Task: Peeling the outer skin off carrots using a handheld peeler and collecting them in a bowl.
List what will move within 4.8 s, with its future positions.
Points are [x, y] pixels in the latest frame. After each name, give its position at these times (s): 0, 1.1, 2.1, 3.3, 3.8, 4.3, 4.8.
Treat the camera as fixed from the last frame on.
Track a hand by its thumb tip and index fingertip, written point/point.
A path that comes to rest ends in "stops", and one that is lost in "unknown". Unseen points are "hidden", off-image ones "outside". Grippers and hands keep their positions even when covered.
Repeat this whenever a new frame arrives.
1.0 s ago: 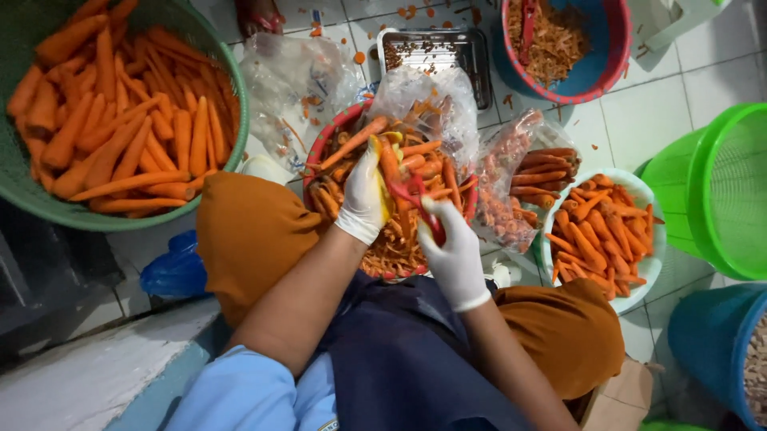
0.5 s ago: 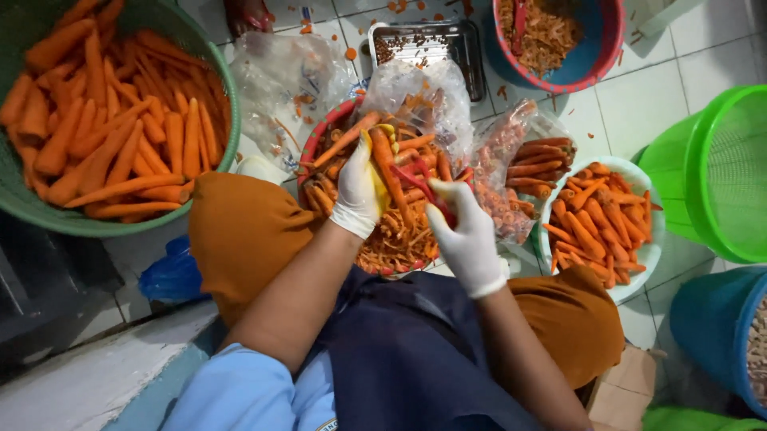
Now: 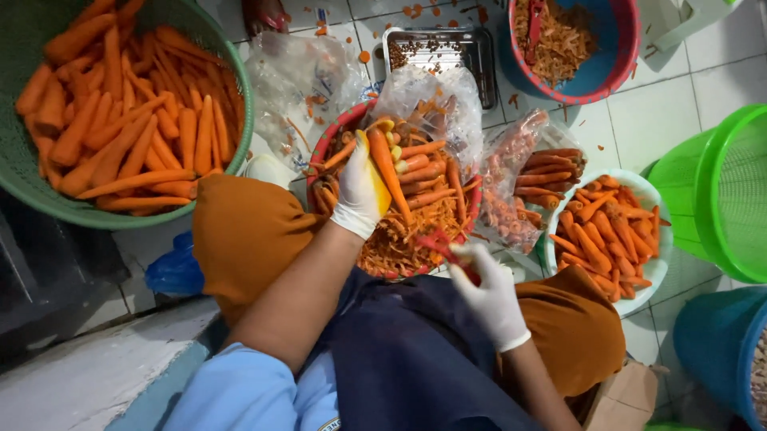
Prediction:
orange carrot: [388, 172] [398, 172] [405, 186] [443, 196] [415, 186] [392, 167] [395, 180]
red handheld peeler: [446, 250] [457, 252] [474, 244] [483, 225] [444, 206] [443, 252] [440, 244]
left hand: [359, 124]/[392, 121] [360, 123]/[386, 122] [401, 132]/[425, 133] [450, 172]/[453, 172] [409, 135]/[429, 153] [366, 125]/[388, 132] [376, 141]/[403, 138]
right hand: [449, 267]/[452, 248] [458, 272]/[459, 250] [481, 260]/[482, 233] [454, 232]/[463, 218] [444, 226]/[453, 204] [446, 266]/[449, 246] [438, 258]/[440, 240]

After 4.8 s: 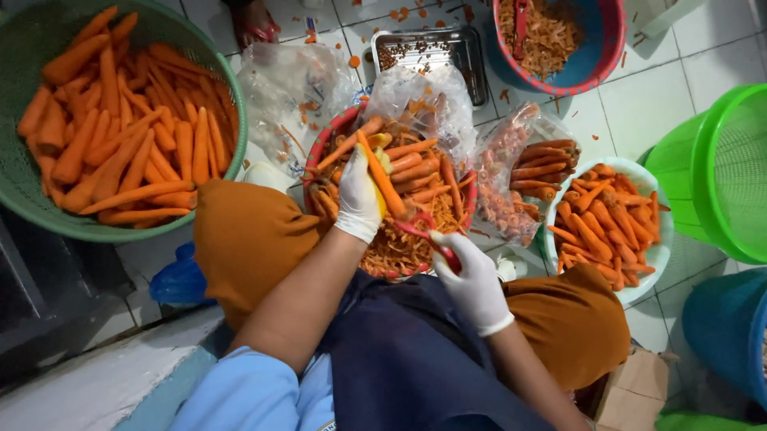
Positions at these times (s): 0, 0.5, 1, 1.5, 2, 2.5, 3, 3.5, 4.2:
orange carrot: [382, 178] [389, 169] [395, 174] [381, 168] [383, 169] [394, 173] [388, 166] [398, 173] [383, 169]
red handheld peeler: [431, 238] [434, 235] [428, 202] [441, 236] [430, 246] [425, 209] [437, 230] [429, 210] [432, 236]
left hand: [361, 141]/[387, 136] [367, 136]/[385, 143] [376, 145]/[390, 145] [360, 131]/[382, 136] [361, 133]/[372, 134] [376, 139]/[396, 139] [364, 135]/[381, 136] [377, 136]/[386, 147] [364, 134]/[381, 143]
right hand: [430, 252]/[431, 234] [436, 251]/[438, 232] [430, 219]/[434, 196] [442, 252]/[444, 232] [428, 261]/[429, 240] [425, 226]/[426, 206] [438, 247]/[442, 226] [428, 227]/[429, 207] [430, 253]/[432, 233]

